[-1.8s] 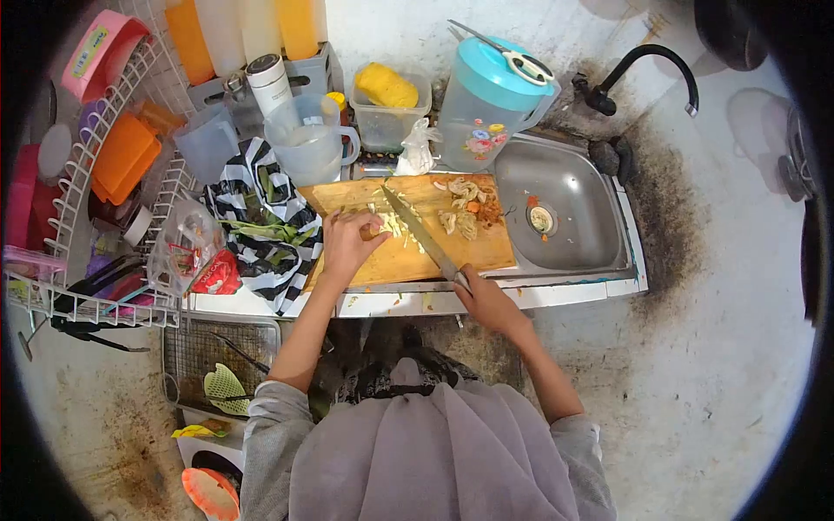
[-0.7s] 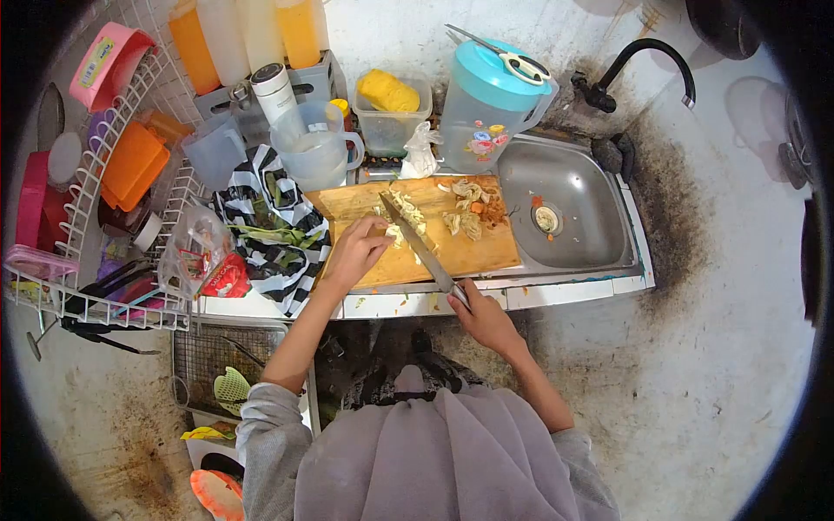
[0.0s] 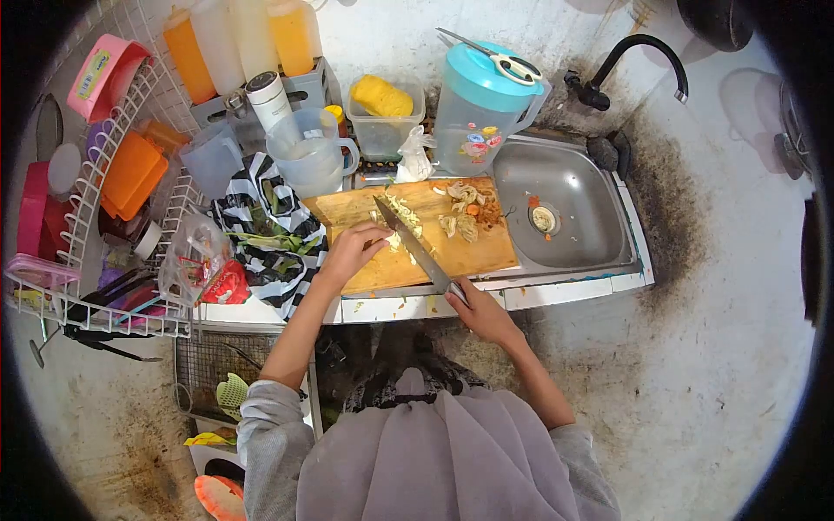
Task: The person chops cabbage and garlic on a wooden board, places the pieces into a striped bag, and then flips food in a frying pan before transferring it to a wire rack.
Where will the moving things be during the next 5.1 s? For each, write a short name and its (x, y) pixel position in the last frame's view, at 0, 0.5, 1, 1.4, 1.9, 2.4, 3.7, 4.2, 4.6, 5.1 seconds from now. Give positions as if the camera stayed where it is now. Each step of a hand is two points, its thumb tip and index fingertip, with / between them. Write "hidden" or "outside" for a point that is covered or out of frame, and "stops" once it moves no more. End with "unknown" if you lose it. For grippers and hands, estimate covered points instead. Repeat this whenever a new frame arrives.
large kitchen knife: (418, 251) (411, 248) (399, 238) (416, 251) (404, 249) (408, 242) (425, 241) (438, 233) (457, 242) (484, 251)
left hand: (387, 245)/(388, 235) (387, 242)/(383, 238) (387, 243)/(384, 241) (388, 246)/(383, 244) (385, 244)/(381, 243) (384, 245)/(382, 246) (398, 250)/(379, 205) (394, 231)/(391, 208) (421, 239)/(406, 196) (397, 245)/(389, 223)
right hand: (449, 295)/(456, 284) (438, 300)/(447, 286) (423, 290)/(437, 276) (446, 302)/(456, 287) (432, 304)/(444, 291) (433, 295)/(445, 280) (452, 287)/(462, 279) (462, 290)/(471, 279) (477, 294)/(485, 282) (516, 288)/(521, 273)

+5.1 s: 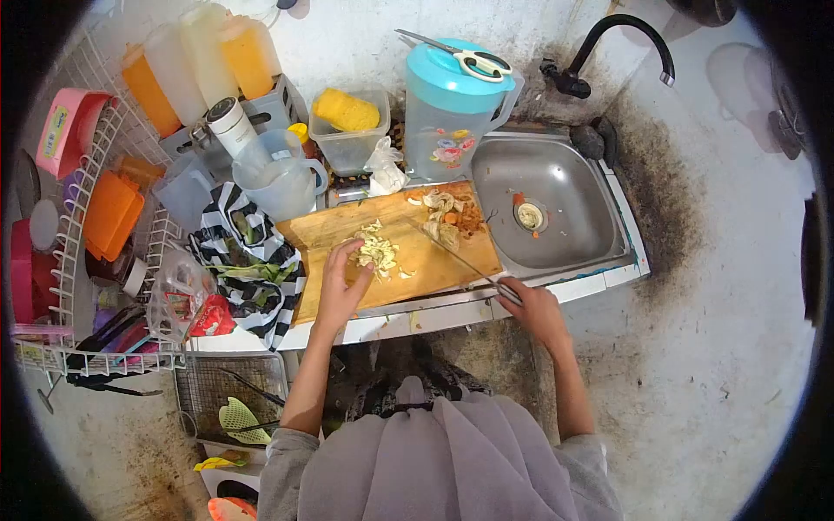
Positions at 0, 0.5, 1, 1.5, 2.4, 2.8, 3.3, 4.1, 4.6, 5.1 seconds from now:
large kitchen knife: (464, 262) (517, 227) (506, 235) (507, 236) (511, 248) (528, 220) (544, 271) (542, 246) (522, 218) (522, 217)
left hand: (371, 266)/(362, 244) (435, 276)/(422, 233) (460, 258)/(427, 202) (461, 256)/(420, 200) (460, 256)/(418, 202) (456, 264)/(412, 207) unknown
right hand: (500, 298)/(505, 281) (537, 283)/(543, 270) (521, 277)/(527, 264) (525, 265)/(530, 251) (530, 290)/(536, 275) (540, 260)/(546, 259) (571, 312)/(571, 310) (564, 283)/(567, 282) (540, 247)/(539, 245) (542, 247)/(541, 248)

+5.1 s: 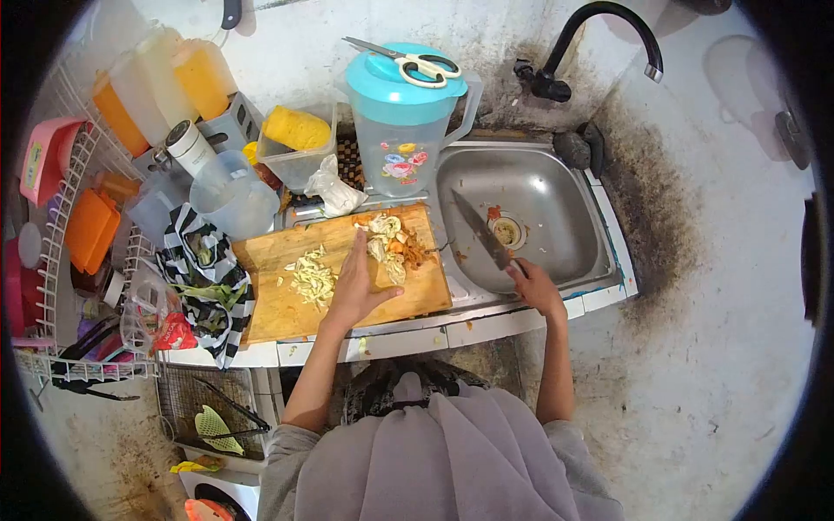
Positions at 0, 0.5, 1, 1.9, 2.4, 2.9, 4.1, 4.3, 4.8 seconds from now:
large kitchen knife: (487, 236) (460, 255) (450, 267) (448, 260) (425, 257) (283, 290) (209, 327) stops
right hand: (508, 270)/(510, 270) (494, 294)/(497, 273) (478, 298)/(480, 275) (479, 296)/(480, 279) (474, 297)/(471, 270) (369, 320)/(357, 289) (208, 325)/(196, 301) (214, 317)/(196, 289) (207, 305)/(190, 291)

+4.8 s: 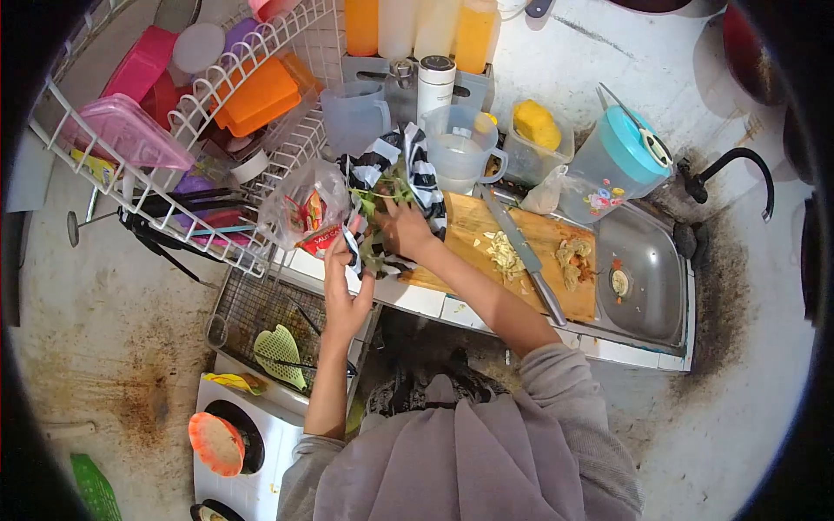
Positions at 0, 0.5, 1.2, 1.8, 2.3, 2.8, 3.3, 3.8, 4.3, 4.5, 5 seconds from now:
black and white striped plastic bag: (394, 199) (393, 201) (393, 203) (401, 186) (397, 115) (410, 134) (426, 158) (450, 261) (457, 266) (470, 268) (462, 289)
clear bag of carrot, potato and greens: (387, 206) (387, 205) (490, 198) (539, 115) (556, 132) (463, 180) (397, 219) stops
celery sprig with carrot piece: hidden hidden hidden hidden (436, 43) (454, 59) (476, 81) (446, 188) (533, 131) (625, 139) (499, 235)
left hand: (365, 271)/(355, 261) (378, 276)/(355, 249) (373, 271)/(348, 243) (462, 229)/(460, 217) outside unknown
right hand: (386, 230)/(371, 209) (406, 223)/(384, 206) (500, 234)/(498, 189) (549, 141)/(555, 126) (572, 149)/(569, 140) unknown

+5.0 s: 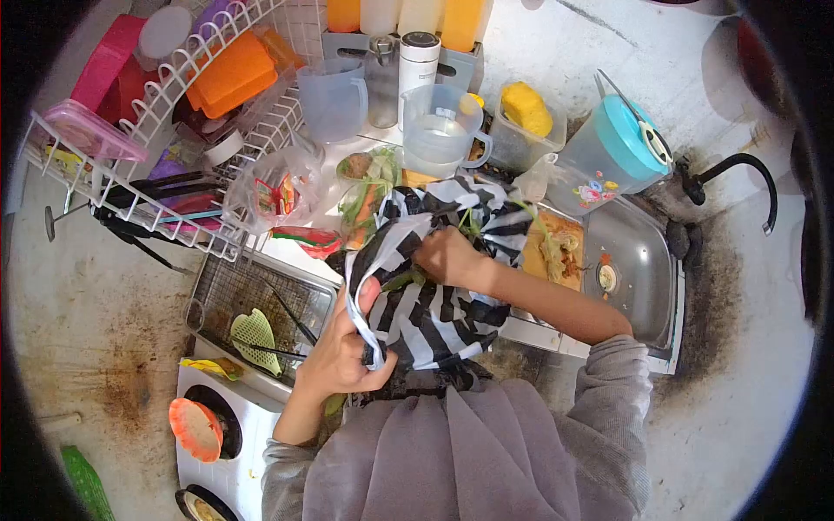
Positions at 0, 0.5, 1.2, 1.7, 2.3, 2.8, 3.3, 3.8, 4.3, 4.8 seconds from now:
large kitchen knife: (521, 264) (521, 264) (521, 264) (540, 260) (641, 312) (629, 279) (639, 287) (641, 319) (625, 304) (618, 273)
black and white striped plastic bag: (437, 280) (377, 314) (342, 365) (380, 387) (549, 441) (565, 392) (542, 373) (528, 362) stops
celery sprig with carrot piece: (480, 224) (614, 179) (349, 151) (368, 184) stops
left hand: (391, 347)/(378, 333) (328, 374)/(250, 319) (254, 460)/(191, 443) (286, 484)/(243, 470) outside (520, 370)/(547, 325) (528, 321)/(557, 293) (538, 326)/(540, 316) (528, 326)/(535, 314) (523, 344)/(533, 315)
right hand: (425, 267)/(427, 262) (591, 219)/(548, 201) (345, 160)/(345, 139) (498, 277)/(505, 248) (600, 304)/(602, 283) (609, 278)/(610, 264) (617, 284)/(617, 273) (587, 348)/(599, 335) (579, 329)/(591, 319) (608, 281)/(609, 278)

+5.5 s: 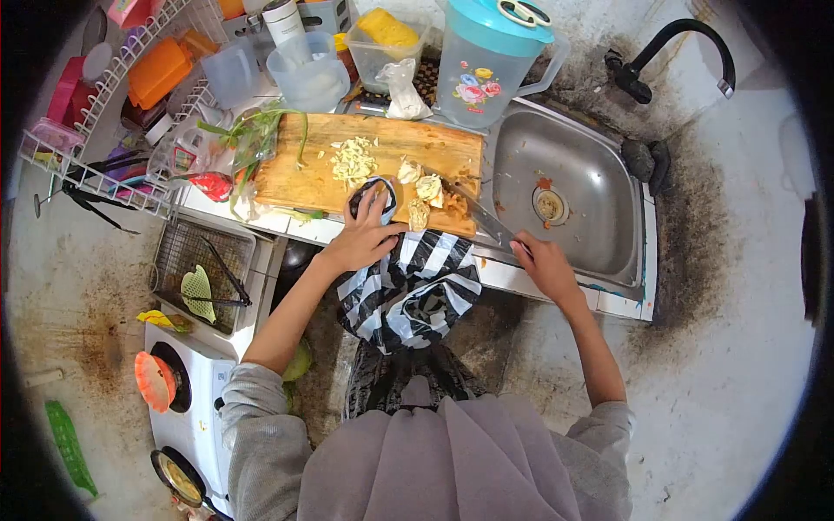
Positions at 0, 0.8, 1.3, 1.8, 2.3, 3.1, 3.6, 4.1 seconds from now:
large kitchen knife: (485, 219) (468, 184) (485, 227) (508, 252) (420, 221) (446, 214) (428, 216) (419, 199)
black and white striped plastic bag: (408, 287) (410, 275) (411, 268) (410, 273) (408, 274) (371, 301) (376, 325) (339, 330)
pile of vegetable peels and scraps: (429, 194) (424, 245) (424, 245) (421, 260) (414, 257) (410, 275) (388, 319) (345, 338)
left hand: (392, 242)/(404, 231) (392, 239)/(409, 230) (389, 241)/(396, 235) (392, 238)/(409, 231) (392, 237)/(406, 229) (294, 305)/(307, 303) (292, 350)/(315, 342) (261, 357)/(275, 338)
right hand: (513, 246)/(520, 245) (510, 209)/(514, 204) (534, 242)/(535, 237) (544, 268)/(547, 262) (443, 274)/(458, 268) (467, 275)/(476, 279) (458, 278)/(467, 278) (438, 275)/(452, 285)

